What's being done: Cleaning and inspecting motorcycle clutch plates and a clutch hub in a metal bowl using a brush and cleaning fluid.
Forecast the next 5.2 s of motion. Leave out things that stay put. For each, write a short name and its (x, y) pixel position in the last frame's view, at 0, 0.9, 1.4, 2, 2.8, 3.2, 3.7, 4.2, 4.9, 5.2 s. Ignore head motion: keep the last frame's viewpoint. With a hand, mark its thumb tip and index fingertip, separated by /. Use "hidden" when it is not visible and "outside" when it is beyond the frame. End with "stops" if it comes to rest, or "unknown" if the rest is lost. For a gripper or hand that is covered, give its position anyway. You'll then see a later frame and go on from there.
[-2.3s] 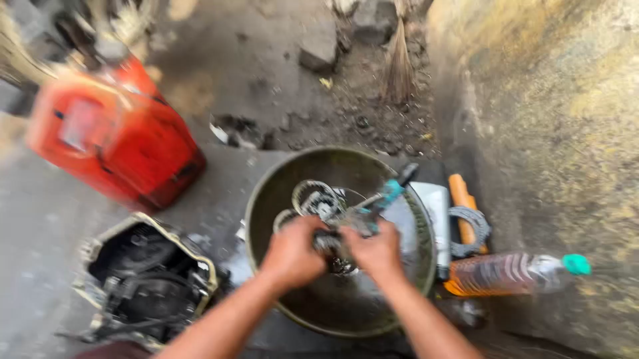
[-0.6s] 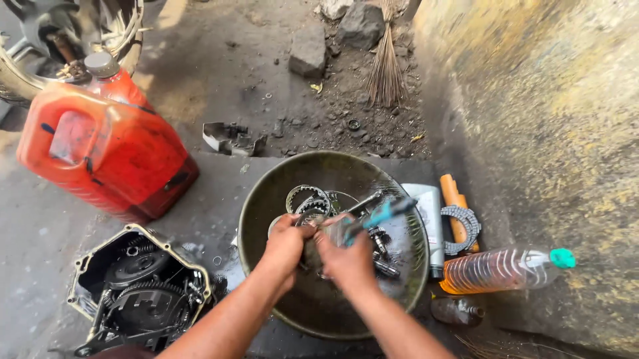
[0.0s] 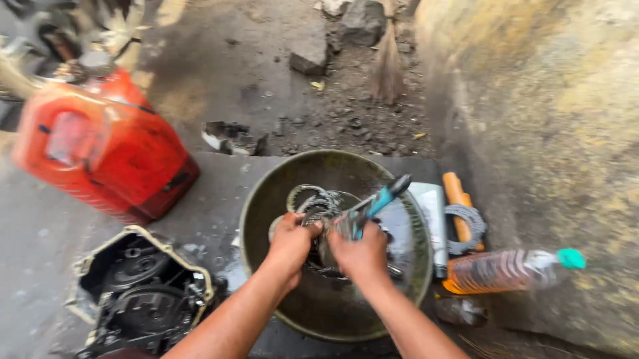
dark round toothed clutch hub: (319, 237) (312, 239) (311, 253) (309, 240) (318, 248) (303, 235) (327, 256) (324, 232) (307, 223) (321, 215)
brush with teal and black handle: (369, 209) (347, 261) (359, 216) (363, 240) (370, 205) (370, 221) (385, 211) (395, 224) (349, 246) (370, 227)
left hand: (319, 223)/(312, 215) (307, 230)/(304, 210) (309, 223)/(310, 220) (303, 233)/(310, 215) (316, 227)/(322, 228) (288, 206)/(303, 211) (320, 230)/(330, 234) (301, 203)/(311, 200) (288, 194)/(313, 201) (307, 183)/(336, 200)
right hand: (330, 227)/(340, 225) (340, 262)/(349, 257) (323, 243)/(326, 228) (343, 261)/(356, 254) (334, 222)/(341, 219) (341, 237)/(350, 242) (355, 229)/(362, 226) (360, 225)/(353, 228) (335, 264)/(348, 265) (330, 233)/(337, 226)

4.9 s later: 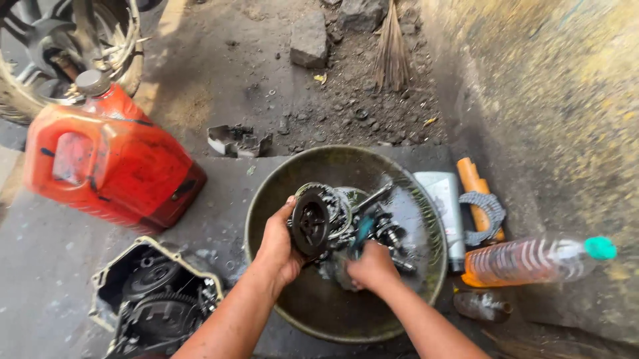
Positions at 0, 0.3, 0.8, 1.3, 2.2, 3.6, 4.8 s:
dark round toothed clutch hub: (310, 224) (326, 214) (314, 229) (306, 226) (319, 235) (304, 232) (312, 231)
brush with teal and black handle: (359, 242) (376, 224) (358, 234) (368, 203) (355, 257) (359, 240) (362, 242)
left hand: (290, 196)/(316, 201) (308, 183)/(340, 198) (295, 196)/(325, 206) (279, 195)/(310, 200) (292, 200)/(327, 207) (287, 201)/(311, 209) (292, 203)/(320, 205)
right hand: (346, 262)/(359, 262) (335, 233)/(342, 225) (346, 245)/(357, 229) (324, 229)/(328, 216) (346, 261)/(351, 245) (354, 255)/(360, 252) (354, 255)/(363, 250)

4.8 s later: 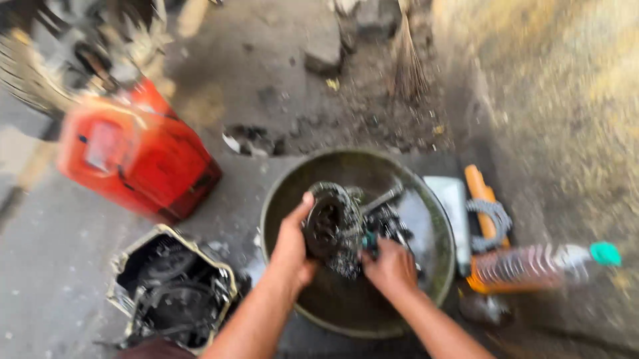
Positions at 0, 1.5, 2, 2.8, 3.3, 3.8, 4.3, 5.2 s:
dark round toothed clutch hub: (326, 225) (320, 226) (335, 241) (363, 236) (365, 237) (347, 248) (350, 251) (322, 228)
brush with teal and black handle: (369, 241) (370, 220) (375, 221) (392, 207) (398, 211) (367, 212) (373, 217) (353, 253)
left hand: (309, 196)/(335, 201) (312, 202)/(328, 212) (336, 219)/(348, 223) (355, 224)/(354, 214) (357, 227)/(356, 219) (345, 210)/(363, 231) (345, 218)/(360, 231) (302, 199)/(322, 205)
right hand: (361, 254)/(370, 249) (342, 244)/(354, 235) (337, 252)/(341, 244) (368, 242)/(377, 230) (371, 244)/(378, 240) (361, 236)/(374, 223) (359, 239)/(370, 230) (358, 260)/(359, 245)

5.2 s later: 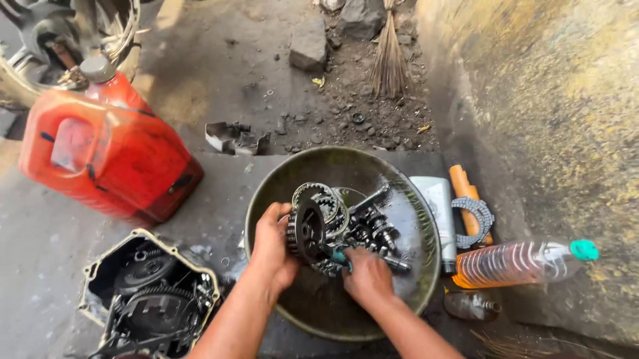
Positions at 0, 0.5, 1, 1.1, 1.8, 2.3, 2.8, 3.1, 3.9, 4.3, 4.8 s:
dark round toothed clutch hub: (307, 233) (328, 254) (341, 257) (332, 258) (328, 256) (309, 240) (312, 268) (330, 269) (318, 260) (314, 272) (294, 250)
brush with teal and black handle: (339, 257) (337, 246) (353, 240) (360, 236) (348, 241) (361, 230) (343, 228) (368, 201) (357, 210) (346, 210) (350, 240)
left hand: (285, 205)/(305, 210) (318, 220)/(337, 248) (328, 222)/(349, 249) (330, 225)/(346, 246) (333, 227)/(351, 246) (288, 215)/(315, 230) (325, 228)/(344, 240) (323, 243)/(346, 243) (316, 229)/(337, 234) (318, 249)/(338, 248) (278, 220)/(305, 220)
right hand: (344, 264)/(345, 248) (335, 247)/(329, 225) (340, 246)/(345, 227) (338, 243)/(347, 233) (332, 247)/(337, 231) (339, 265)/(353, 256) (324, 244)/(343, 228) (323, 233)/(348, 222) (326, 239)/(341, 231) (326, 249)/(334, 246) (339, 251)/(356, 246)

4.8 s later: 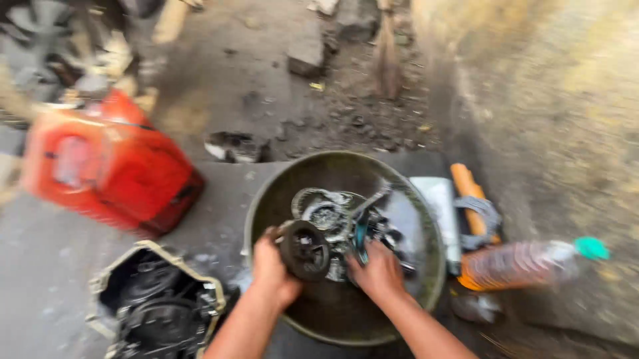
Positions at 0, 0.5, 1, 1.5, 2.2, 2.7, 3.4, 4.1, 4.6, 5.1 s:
dark round toothed clutch hub: (304, 250) (331, 256) (334, 264) (317, 246) (339, 266) (314, 254) (312, 256) (316, 256) (320, 255) (317, 249)
brush with teal and black handle: (359, 239) (369, 205) (377, 199) (381, 195) (385, 194) (374, 212) (362, 211) (361, 223) (374, 227) (361, 227)
left hand: (287, 222)/(314, 221) (326, 229)/(345, 233) (309, 233)/(331, 230) (298, 219)/(321, 221) (308, 240)/(328, 243) (289, 228)/(315, 227) (309, 228)/(331, 229) (298, 226)/(316, 221) (307, 222)/(321, 219) (305, 216)/(323, 215)
right hand: (349, 250)/(367, 244) (329, 235)/(344, 227) (355, 229)/(363, 231) (346, 233)/(354, 239) (347, 224)/(359, 227) (358, 232)/(368, 230) (328, 234)/(355, 224) (327, 244)/(348, 242) (328, 249)/(333, 254) (320, 259)/(331, 246)

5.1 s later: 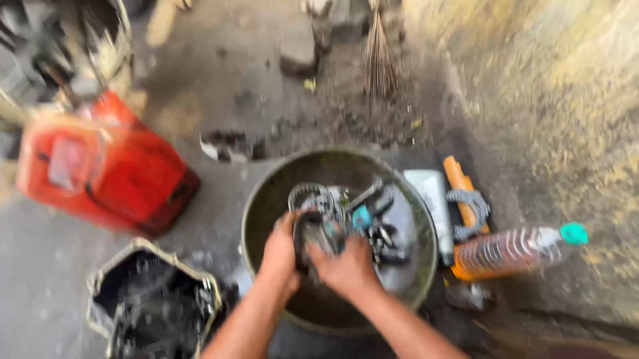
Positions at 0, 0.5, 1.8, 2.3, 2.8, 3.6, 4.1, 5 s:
dark round toothed clutch hub: (310, 244) (312, 249) (320, 252) (324, 249) (320, 253) (317, 254) (305, 253) (326, 253)
brush with teal and black handle: (352, 221) (355, 213) (352, 216) (363, 207) (371, 213) (360, 210) (349, 221) (371, 212)
left hand: (297, 213)/(315, 211) (303, 217)/(321, 216) (306, 220)/(328, 223) (309, 228)/(322, 229) (309, 225)/(323, 226) (308, 229)/(323, 227) (287, 216)/(312, 225) (322, 228)/(324, 214)
right hand: (313, 254)/(323, 242) (314, 240)/(335, 234) (315, 235)/(327, 225) (327, 233)/(336, 231) (328, 234)/(338, 237) (335, 234)/(352, 226) (336, 250)/(349, 237) (333, 240)/(335, 238)

